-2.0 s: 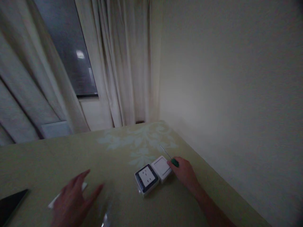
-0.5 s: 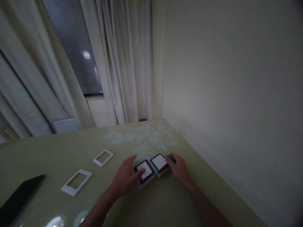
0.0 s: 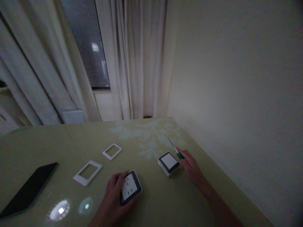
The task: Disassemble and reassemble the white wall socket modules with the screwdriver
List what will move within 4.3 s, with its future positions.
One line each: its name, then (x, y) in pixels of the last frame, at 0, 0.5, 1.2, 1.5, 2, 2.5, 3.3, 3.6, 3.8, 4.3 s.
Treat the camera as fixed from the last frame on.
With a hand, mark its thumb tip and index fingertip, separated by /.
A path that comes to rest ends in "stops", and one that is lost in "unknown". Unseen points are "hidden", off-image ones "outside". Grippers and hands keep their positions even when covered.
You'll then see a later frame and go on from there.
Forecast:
green-handled screwdriver: (179, 154) (152, 163) (136, 165) (136, 165) (136, 166) (136, 169) (129, 175) (128, 178) (128, 177) (126, 179)
white socket module with dark rim: (130, 187) (132, 187) (140, 202) (140, 202) (140, 200) (139, 201) (137, 201) (136, 201) (137, 200) hidden
white socket back box: (133, 194) (137, 200) hidden hidden hidden hidden hidden hidden hidden hidden
left hand: (132, 194)/(129, 171) (131, 203)/(130, 173) (138, 219)/(138, 182) (139, 220)/(138, 183) (140, 220)/(140, 184) (138, 217)/(140, 185) (139, 214)/(138, 194) (138, 212)/(138, 197) (137, 211)/(140, 187) unknown
right hand: (180, 156)/(175, 150) (150, 152)/(155, 147) (128, 165)/(130, 163) (129, 165)/(130, 163) (128, 165)/(129, 165) (128, 169)/(128, 169) (120, 180)/(120, 177) (121, 185)/(118, 182) (126, 187)/(110, 173) (115, 186)/(115, 176)

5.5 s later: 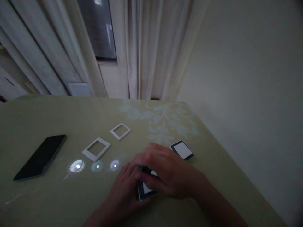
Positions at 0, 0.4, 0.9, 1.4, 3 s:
green-handled screwdriver: (144, 170) (152, 162) (144, 162) (143, 184) hidden
right hand: (136, 177)/(132, 171) (136, 163)/(148, 165) (128, 174)/(144, 161) (140, 190)/(138, 178) (138, 184)/(130, 175)

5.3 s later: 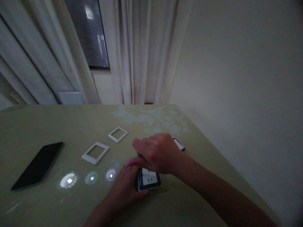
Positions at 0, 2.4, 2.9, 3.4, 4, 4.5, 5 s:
white socket module with dark rim: (149, 177) (157, 179) stops
right hand: (128, 155)/(136, 150) (129, 162)/(135, 151) (130, 160)/(136, 149) (128, 165)/(132, 150) (130, 164)/(133, 151) stops

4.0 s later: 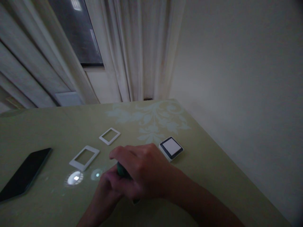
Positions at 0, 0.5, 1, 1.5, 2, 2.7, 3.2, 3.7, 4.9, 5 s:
green-handled screwdriver: (122, 170) (119, 168) (121, 168) (123, 167) (129, 159) (144, 145) (141, 145) (141, 146) (138, 154) (140, 152)
white socket module with dark rim: (136, 200) (136, 200) (136, 200) (136, 200) (136, 200) (141, 180) (139, 179) (136, 177) (132, 176) (132, 176)
left hand: (130, 179)/(126, 179) (126, 181)/(122, 182) (127, 179)/(123, 187) (132, 178)/(124, 187) (132, 185)/(127, 179) (132, 184)/(133, 185) (137, 191)/(138, 166) (136, 191)/(136, 165) (131, 189)/(132, 161) (132, 188)/(132, 161)
right hand: (106, 178)/(112, 162) (105, 178)/(111, 162) (106, 179)/(110, 160) (107, 175)/(111, 160) (111, 165)/(114, 152) (131, 145)/(133, 140) (131, 145)/(132, 141) (131, 142)/(132, 140) (130, 160)/(129, 156) (131, 156)/(133, 150)

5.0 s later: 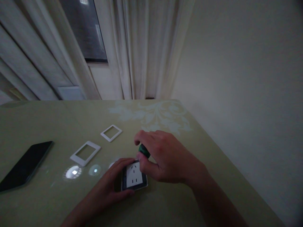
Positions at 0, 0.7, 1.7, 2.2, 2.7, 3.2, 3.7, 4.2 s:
green-handled screwdriver: (144, 151) (144, 162) (140, 156) (142, 157) (142, 158) (141, 157) stops
left hand: (132, 187)/(134, 159) (130, 188)/(135, 161) (129, 188)/(131, 161) (130, 190)/(133, 162) (130, 190)/(133, 162) (131, 190)/(135, 162) (130, 188)/(134, 163) (133, 180)/(135, 163)
right hand: (135, 155)/(136, 149) (133, 160)/(126, 145) (128, 162)/(131, 155) (133, 160)/(134, 152) (134, 158)/(133, 154) (131, 160)/(134, 155) (133, 160)/(133, 152) (132, 160)/(128, 152)

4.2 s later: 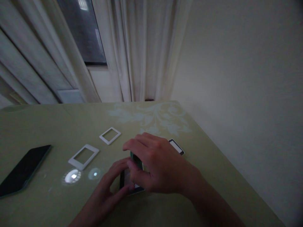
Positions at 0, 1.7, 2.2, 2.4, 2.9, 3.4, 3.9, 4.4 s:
green-handled screwdriver: (136, 160) (141, 163) (137, 167) (138, 168) (136, 169) (138, 162) (144, 155) (145, 156)
white socket module with dark rim: (132, 180) (133, 189) (133, 189) (133, 189) (133, 189) (129, 186) (132, 186) (133, 189)
right hand: (128, 163)/(125, 155) (131, 160)/(131, 157) (125, 165)/(128, 160) (124, 166)/(127, 159) (122, 168)/(127, 160) (125, 159)/(127, 155) (133, 150)/(131, 149) (133, 149)/(132, 147)

